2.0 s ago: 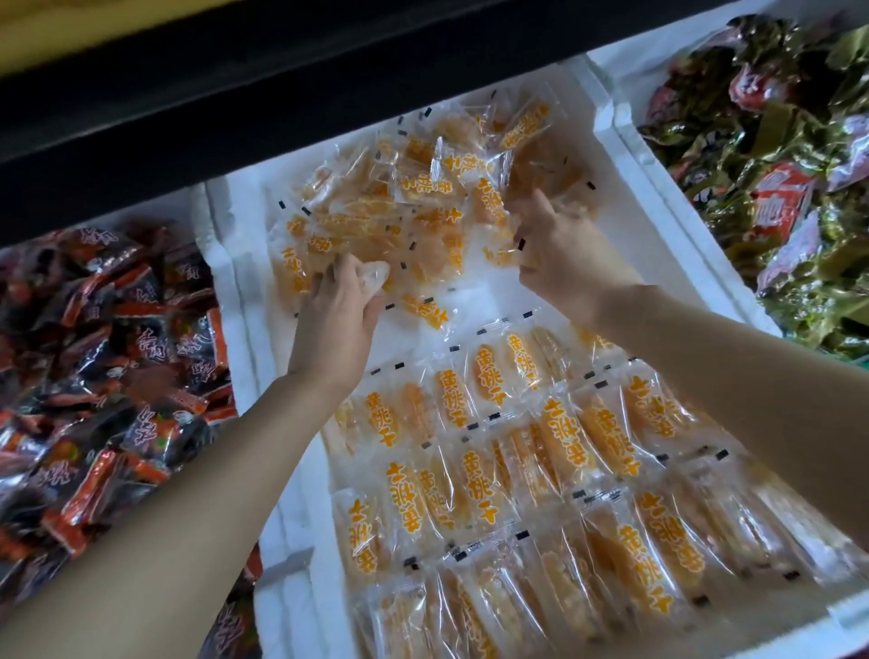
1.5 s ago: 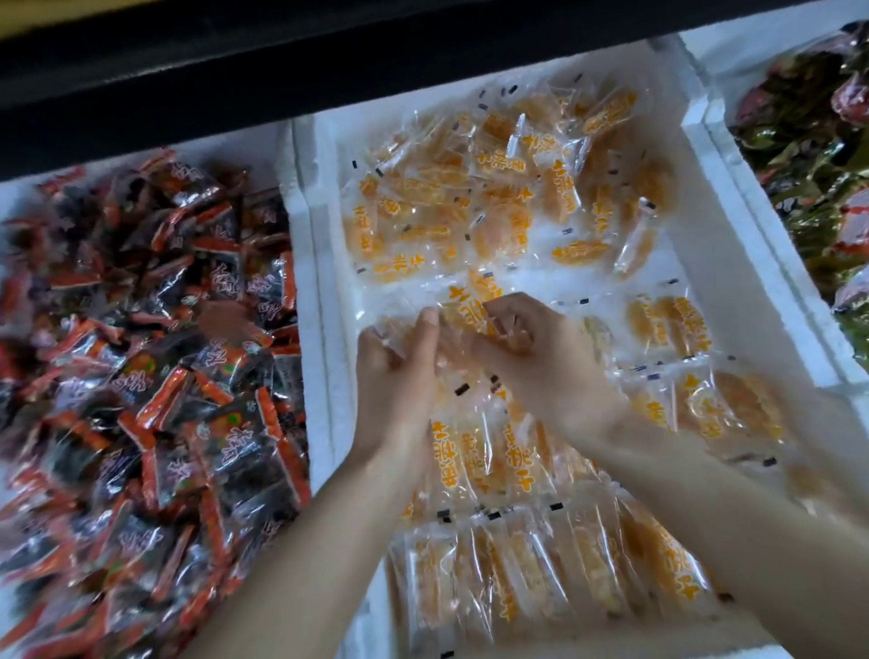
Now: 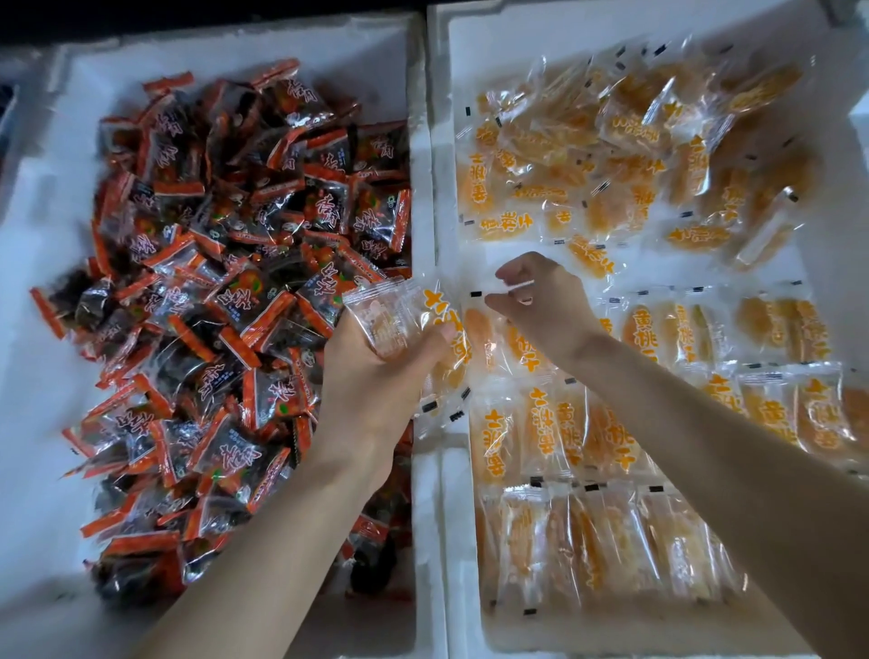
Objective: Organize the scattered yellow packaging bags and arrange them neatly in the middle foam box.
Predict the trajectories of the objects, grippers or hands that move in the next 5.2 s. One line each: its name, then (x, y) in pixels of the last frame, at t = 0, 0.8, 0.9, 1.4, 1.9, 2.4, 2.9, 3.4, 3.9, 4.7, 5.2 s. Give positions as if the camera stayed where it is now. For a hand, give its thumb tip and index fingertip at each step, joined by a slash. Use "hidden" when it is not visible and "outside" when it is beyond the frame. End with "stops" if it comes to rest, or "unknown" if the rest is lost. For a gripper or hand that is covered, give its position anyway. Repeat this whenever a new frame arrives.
yellow dried peach packet: (443, 333) (568, 418) (565, 417) (509, 420) (509, 435) stops
yellow dried peach packet: (387, 326) (503, 366) (488, 362) (424, 351) (418, 361) (480, 367) (593, 417) (608, 423) (590, 372) (553, 427) (563, 432)
yellow dried peach packet: hidden hidden hidden hidden hidden (554, 408) (654, 430) (681, 417) (685, 399) (588, 424) (601, 427)
left hand: (452, 327)/(425, 303) (565, 384)/(533, 347) (555, 377)/(520, 343) (486, 353)/(461, 323) (469, 346)/(465, 333) (511, 344)/(502, 340) (587, 365)/(621, 371) (613, 413)/(610, 418) (584, 399)/(579, 366) (561, 407)/(555, 357) (579, 387)/(559, 345)
right hand: (495, 290)/(498, 273) (551, 383)/(550, 364) (549, 382)/(553, 360) (495, 391)/(508, 377) (496, 388)/(493, 357) (568, 431)/(560, 431) (673, 407)/(624, 411) (678, 425)/(651, 443) (685, 413)/(680, 414) (583, 377)/(573, 352) (614, 376)/(599, 319)

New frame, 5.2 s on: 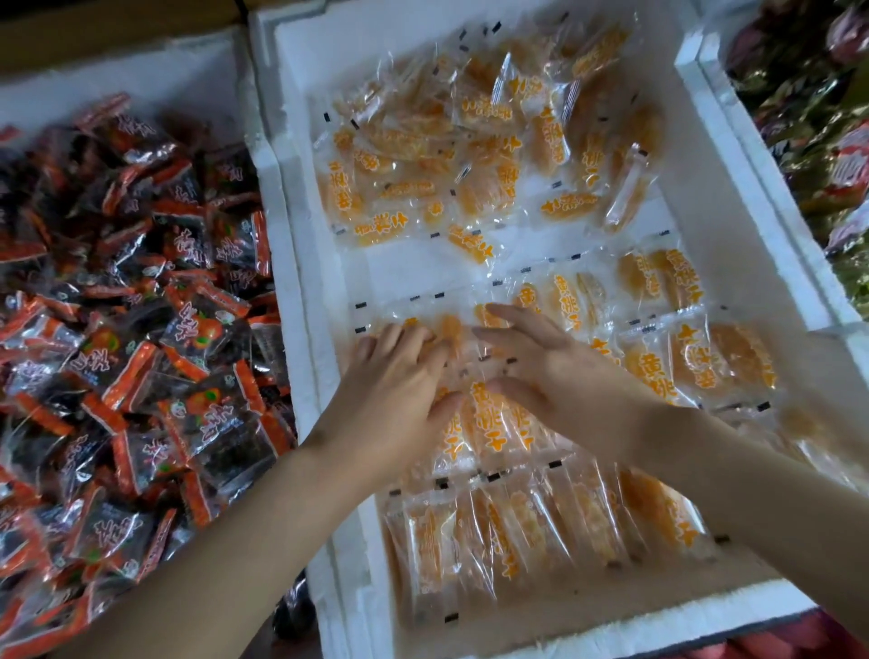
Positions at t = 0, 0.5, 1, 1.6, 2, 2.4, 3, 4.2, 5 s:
yellow dried peach packet: hidden hidden hidden hidden hidden (492, 253) (516, 332) (420, 561) (408, 605)
yellow dried peach packet: hidden hidden (420, 192) (414, 234) (411, 275) (389, 294) (416, 329) (330, 434) (379, 484)
left hand: (462, 380)/(445, 340) (445, 244)/(419, 166) (429, 202)/(419, 197) (440, 207)/(449, 224) (457, 261)/(446, 257) (434, 295)/(425, 284) (475, 323)/(458, 318) (392, 434)/(362, 400) (434, 516)/(419, 457)
right hand: (494, 362)/(472, 307) (453, 255)/(460, 168) (505, 198)/(480, 162) (484, 254)/(468, 202) (467, 264)/(464, 220) (482, 257)/(482, 222) (481, 316)/(470, 307) (421, 532)/(430, 495) (444, 525)/(473, 518)

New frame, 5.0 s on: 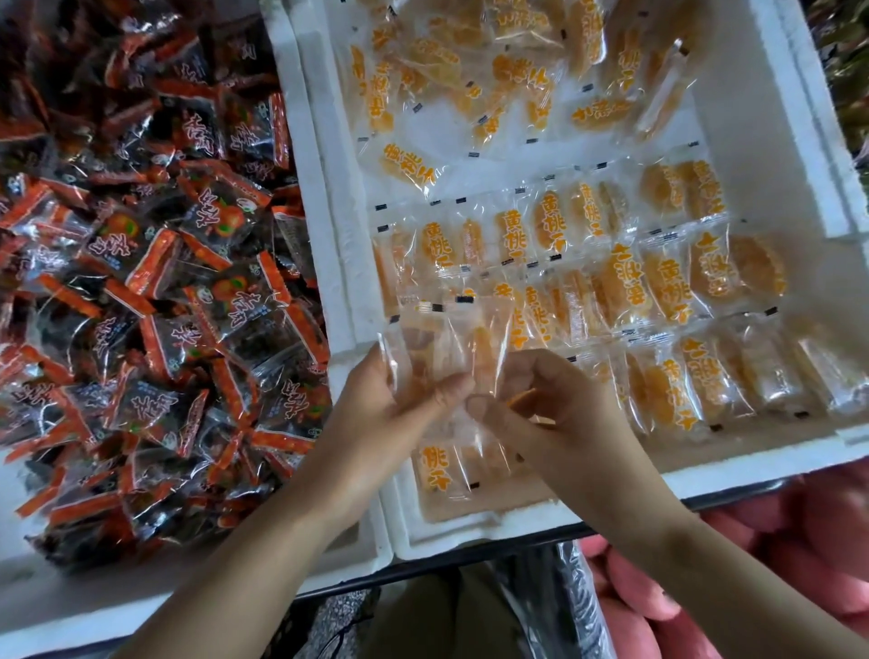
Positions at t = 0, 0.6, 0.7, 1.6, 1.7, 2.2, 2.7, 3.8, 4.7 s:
yellow dried peach packet: (482, 353) (485, 376) (495, 374) (486, 436) (486, 437) (491, 431) stops
yellow dried peach packet: (414, 356) (420, 353) (424, 352) (416, 348) (421, 348) (483, 352) (484, 368) (534, 419) (535, 416)
yellow dried peach packet: hidden hidden hidden hidden hidden (513, 358) (591, 368) (588, 415) (584, 406)
left hand: (469, 379)/(450, 337) (478, 378)/(458, 350) (485, 378)/(464, 346) (459, 344)/(441, 318) (471, 349)/(449, 320) (518, 346)/(526, 362) (485, 338)/(491, 352) (519, 439)/(532, 366) (500, 149)/(485, 92)
right hand: (475, 393)/(504, 385) (480, 397)/(496, 344) (487, 402)/(500, 353) (484, 419)/(489, 389) (481, 421)/(496, 392) (492, 405)/(495, 348) (567, 379)/(552, 379) (597, 407)/(604, 378) (551, 120)/(558, 41)

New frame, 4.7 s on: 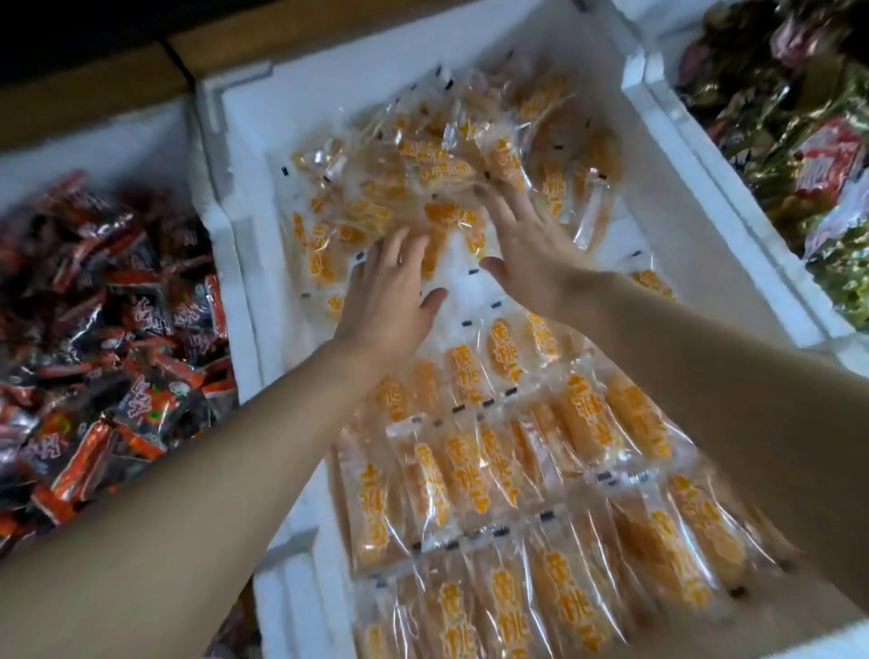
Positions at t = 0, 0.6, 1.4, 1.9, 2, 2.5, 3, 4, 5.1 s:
yellow dried peach packet: hidden hidden hidden hidden hidden (375, 262) (455, 389) (686, 554) (639, 584)
yellow dried peach packet: hidden (415, 251) (328, 362) (216, 381) (214, 387) (287, 370) (390, 391) (605, 500) (565, 483)
left hand: (441, 285)/(419, 235) (412, 266)/(406, 197) (372, 338)/(362, 333) (271, 365)/(259, 393) (274, 380)/(267, 407) (324, 339)/(322, 353) (436, 364)/(417, 349) (668, 561)/(666, 452) (611, 446)/(600, 433)
right hand: (487, 252)/(479, 185) (489, 211)/(487, 192) (407, 355)/(393, 334) (359, 320)/(371, 252) (368, 305)/(371, 252) (383, 270)/(375, 251) (460, 390)/(463, 312) (647, 605)/(644, 571) (630, 525)/(638, 516)

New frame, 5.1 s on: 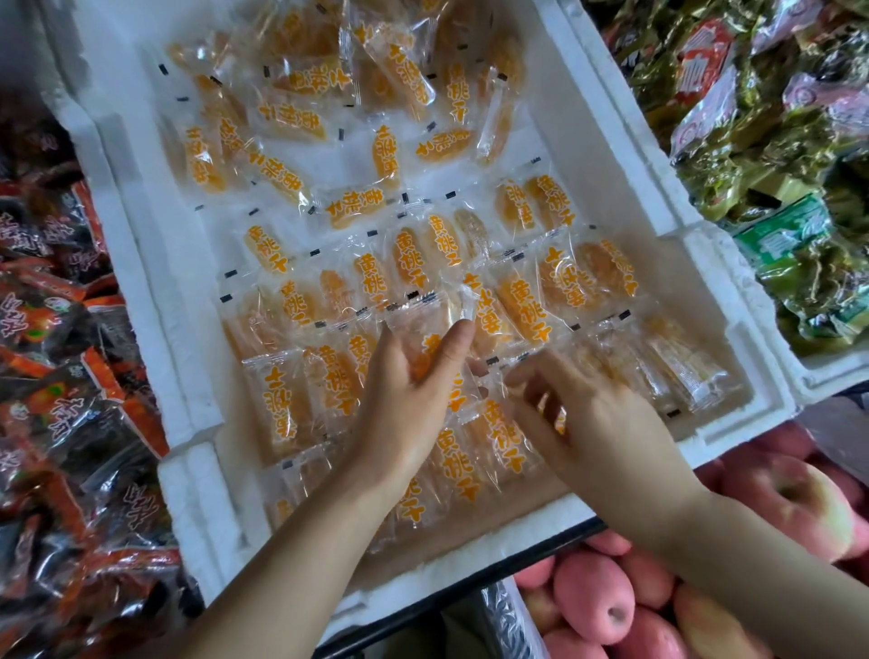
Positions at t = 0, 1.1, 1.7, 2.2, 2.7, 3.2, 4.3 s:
yellow dried peach packet: (502, 435) (531, 424) stops
yellow dried peach packet: hidden (618, 364) (600, 401) (599, 399) (599, 398) (613, 379) (613, 379)
yellow dried peach packet: (437, 356) (479, 335) (529, 364) (588, 415) (618, 380) (613, 372) (621, 392)
left hand: (475, 318)/(470, 311) (504, 333)/(532, 334) (558, 395)/(526, 361) (627, 434)/(625, 357) (585, 414)/(583, 341) (577, 419)/(580, 346) (376, 206)/(364, 161)
right hand: (499, 391)/(507, 383) (601, 332)/(638, 376) (574, 373)/(574, 320) (620, 432)/(599, 381) (648, 361)/(655, 348) (661, 389)/(645, 359) (473, 149)/(488, 82)

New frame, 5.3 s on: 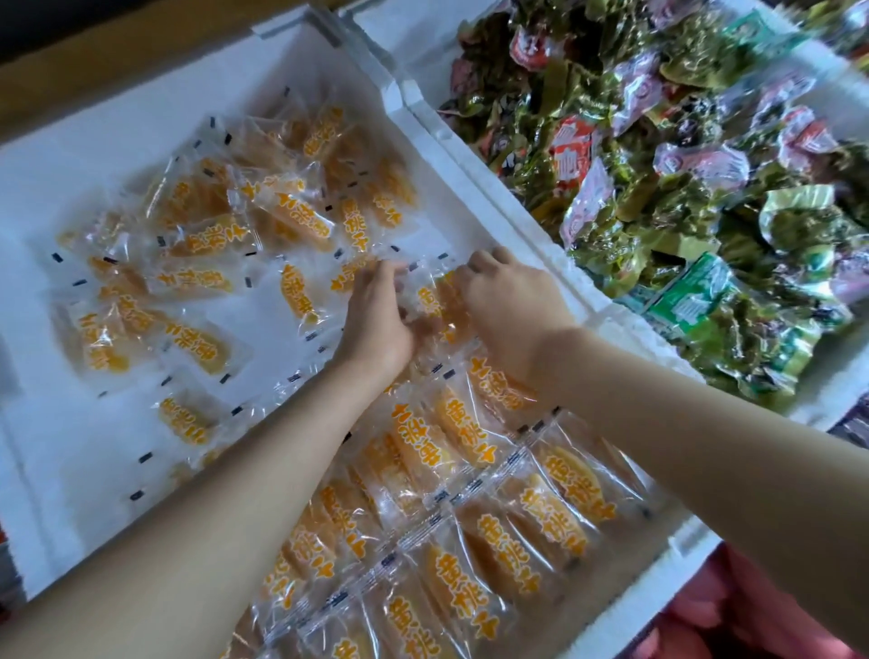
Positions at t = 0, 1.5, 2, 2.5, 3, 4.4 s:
yellow dried peach packet: (297, 294) (256, 275) (361, 360) (367, 363) (367, 363) hidden
yellow dried peach packet: (352, 273) (352, 273) (352, 273) (352, 273) (325, 283) (177, 492)
yellow dried peach packet: (194, 342) (194, 342) (194, 342) (194, 342) (194, 331) (33, 536)
left hand: (428, 297)/(412, 264) (291, 271)/(252, 283) (368, 354)/(331, 310) (291, 323)/(268, 290) (241, 349)/(145, 283) (124, 520)/(97, 477)
right hand: (481, 294)/(454, 271) (390, 220)/(361, 216) (410, 344)/(364, 306) (378, 281)/(338, 250) (325, 286)/(291, 252) (210, 533)/(157, 425)

